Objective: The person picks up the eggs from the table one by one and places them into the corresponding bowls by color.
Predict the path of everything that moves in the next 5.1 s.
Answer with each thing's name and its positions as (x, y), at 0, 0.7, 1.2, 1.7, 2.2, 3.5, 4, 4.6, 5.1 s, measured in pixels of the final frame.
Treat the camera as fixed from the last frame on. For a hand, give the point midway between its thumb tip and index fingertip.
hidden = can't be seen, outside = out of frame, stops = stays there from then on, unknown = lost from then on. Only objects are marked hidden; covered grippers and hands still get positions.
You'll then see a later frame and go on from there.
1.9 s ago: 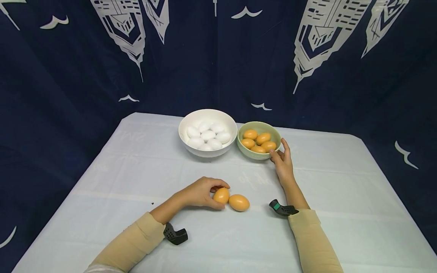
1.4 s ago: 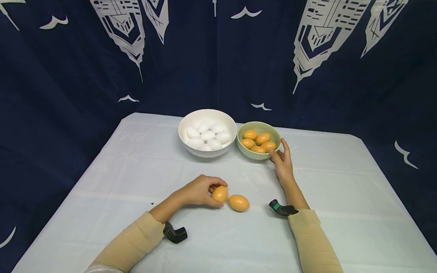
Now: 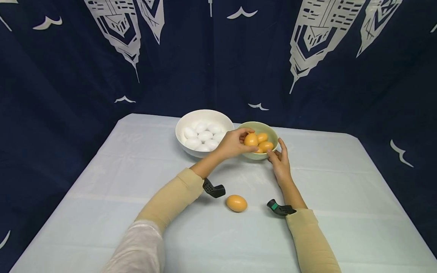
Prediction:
left hand: (261, 140) (267, 137) (265, 134) (264, 134) (264, 133) (253, 152) (251, 166) (249, 181) (247, 198)

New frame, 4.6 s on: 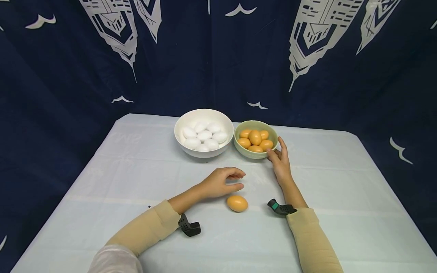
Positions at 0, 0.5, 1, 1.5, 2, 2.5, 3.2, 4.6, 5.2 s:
brown egg: (237, 203) (237, 203) (237, 203) (237, 203) (237, 204) (237, 202) (239, 179) (251, 142) (253, 142)
left hand: (249, 181) (247, 198) (245, 207) (245, 207) (245, 206) (246, 205) (247, 181) (260, 142) (262, 141)

